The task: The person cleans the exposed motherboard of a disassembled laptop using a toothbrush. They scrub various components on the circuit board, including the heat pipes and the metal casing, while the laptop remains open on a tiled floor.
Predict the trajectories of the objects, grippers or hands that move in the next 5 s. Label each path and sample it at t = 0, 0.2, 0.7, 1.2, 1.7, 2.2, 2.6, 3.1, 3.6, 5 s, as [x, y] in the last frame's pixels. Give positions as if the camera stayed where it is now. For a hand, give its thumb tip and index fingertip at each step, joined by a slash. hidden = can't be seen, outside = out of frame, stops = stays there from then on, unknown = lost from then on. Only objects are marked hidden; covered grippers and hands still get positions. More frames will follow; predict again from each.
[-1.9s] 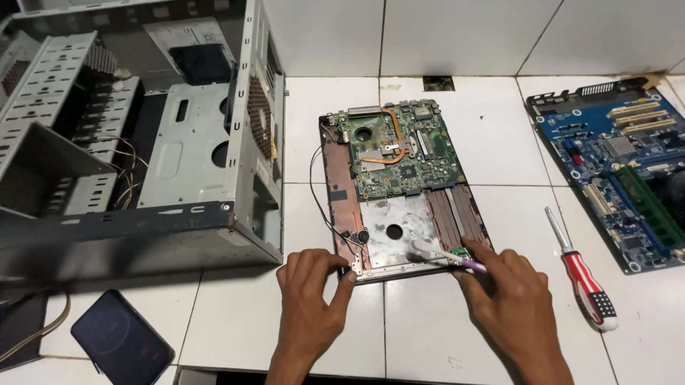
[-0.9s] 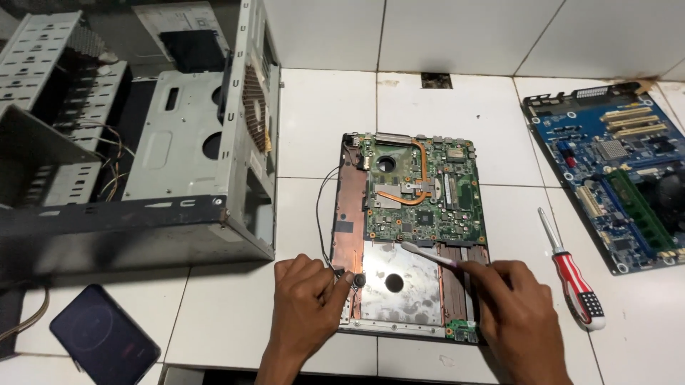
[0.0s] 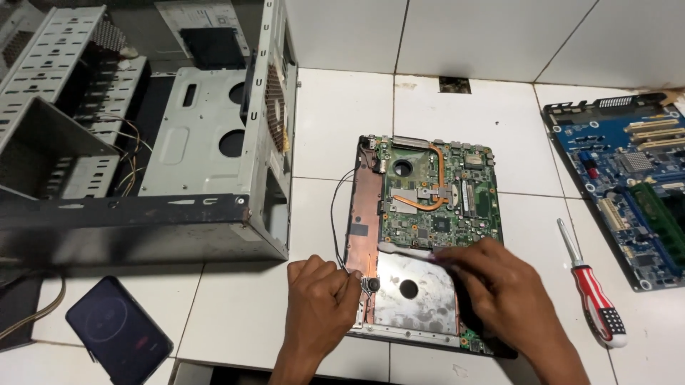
white and purple toothbrush: [433, 256] [423, 243] [404, 237] [392, 240] [510, 281] [497, 235] [449, 241] [435, 224] [397, 258] [496, 264]
right hand: [457, 271]/[435, 256] [447, 257]/[427, 241] [419, 275]/[409, 238] [394, 288]/[396, 242] [551, 319]/[524, 279] [528, 264]/[509, 234] [485, 262]/[455, 238] [456, 247]/[444, 223] [407, 315]/[402, 264] [532, 296]/[504, 259]

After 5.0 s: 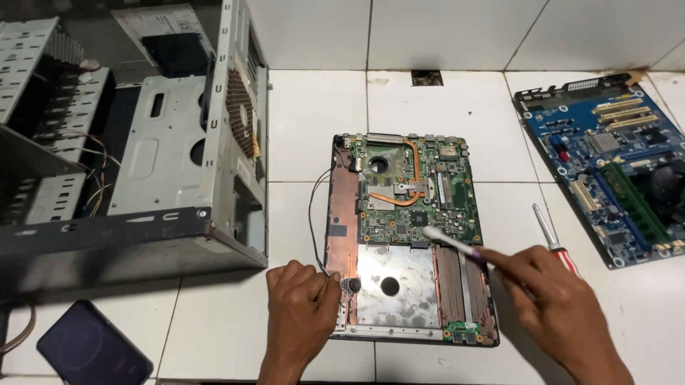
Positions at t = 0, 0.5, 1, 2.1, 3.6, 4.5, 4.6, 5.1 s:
white and purple toothbrush: [474, 255] [484, 243] [443, 227] [408, 225] [464, 281] [563, 286] [569, 285] [512, 236]
red and white screwdriver: [562, 260] [562, 260] [562, 260] [562, 260] [562, 260] [562, 260] [624, 290] [555, 192]
left hand: [334, 276]/[317, 310] [334, 276]/[315, 311] [334, 277]/[314, 312] [334, 276]/[313, 312] [346, 312]/[327, 317] [380, 311]/[345, 264] [373, 308]/[343, 263] [327, 288]/[337, 267]
right hand: [511, 283]/[481, 249] [525, 278]/[497, 242] [484, 247]/[451, 223] [437, 242]/[412, 226] [472, 297]/[472, 264] [566, 294]/[588, 292] [585, 301]/[591, 297] [527, 265]/[514, 235]

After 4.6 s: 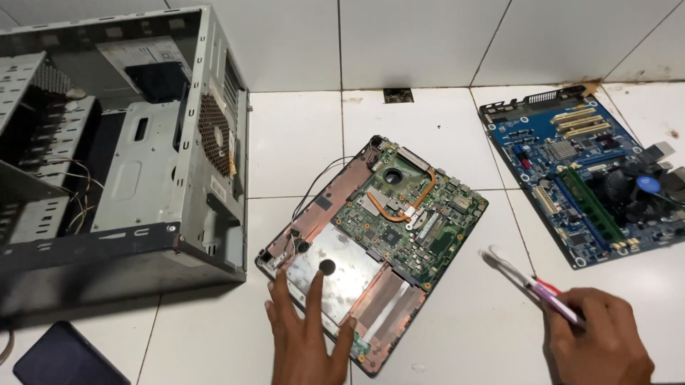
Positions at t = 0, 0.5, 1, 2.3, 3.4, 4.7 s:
white and purple toothbrush: [538, 289] [480, 243] [476, 311] hidden [400, 322] [367, 321]
red and white screwdriver: [548, 287] [521, 199] stops
left hand: [350, 320]/[321, 276] [304, 301]/[313, 280] [301, 281]/[290, 250] [379, 318]/[360, 272] [372, 317]/[344, 266] [364, 317]/[347, 266]
right hand: [554, 303]/[559, 299] [495, 270]/[482, 242] [474, 359]/[493, 303] unknown

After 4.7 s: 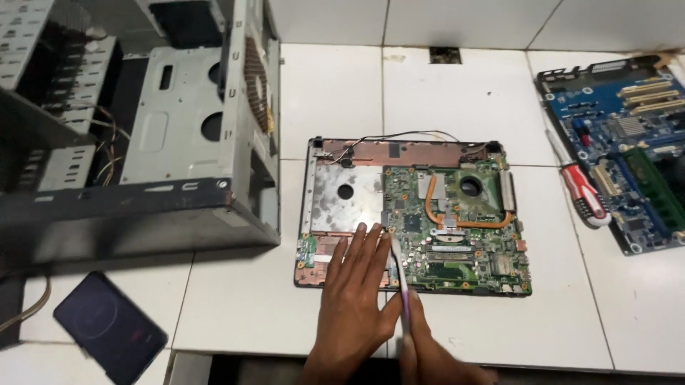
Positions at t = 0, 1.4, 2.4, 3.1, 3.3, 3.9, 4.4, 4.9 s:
white and purple toothbrush: [405, 293] [447, 300] [527, 266] [489, 253] [531, 247] [499, 266] [521, 279] [477, 280]
right hand: [402, 325]/[402, 293] [476, 343]/[453, 299] [562, 291]/[538, 270] [501, 256]/[517, 248] [535, 256]/[557, 236] [504, 271]/[520, 255] [526, 284]/[557, 281] [489, 285]/[514, 287]

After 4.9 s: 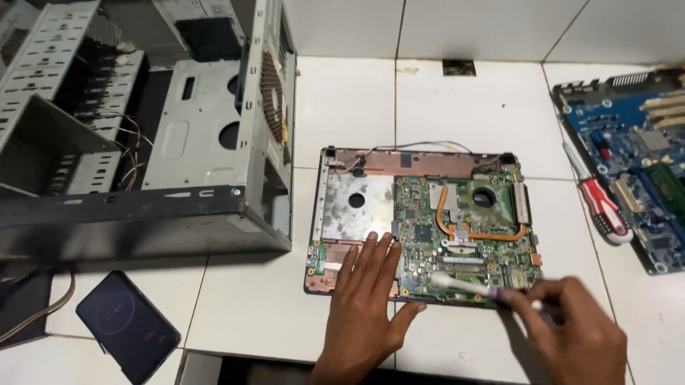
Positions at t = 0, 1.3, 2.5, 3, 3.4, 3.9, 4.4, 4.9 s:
white and purple toothbrush: [490, 292] [487, 308] [505, 324] [537, 272] [580, 264] [563, 289] [515, 317] [541, 344]
right hand: [503, 298]/[529, 301] [504, 310]/[523, 322] [514, 358]/[504, 332] [574, 295]/[550, 269] [601, 296]/[585, 270] [596, 356]/[574, 295] [527, 346]/[517, 334] [555, 370]/[547, 333]

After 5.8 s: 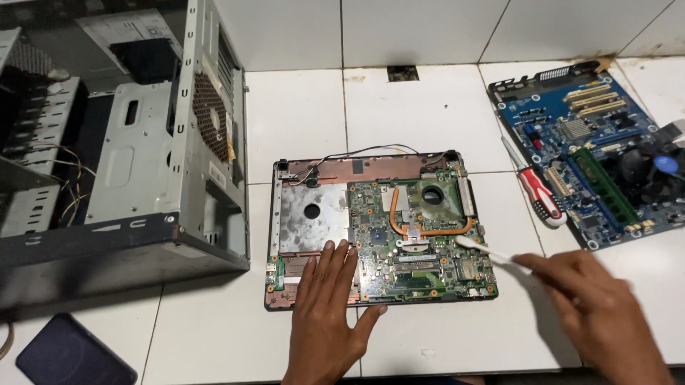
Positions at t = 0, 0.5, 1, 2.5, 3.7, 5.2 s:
white and purple toothbrush: [512, 259] [517, 256] [507, 263] [430, 223] [443, 228] [525, 306]
right hand: [552, 289]/[518, 259] [548, 288]/[524, 258] [538, 291]/[515, 262] [467, 252]/[441, 222] [473, 265]/[451, 229] [556, 323]/[526, 308]

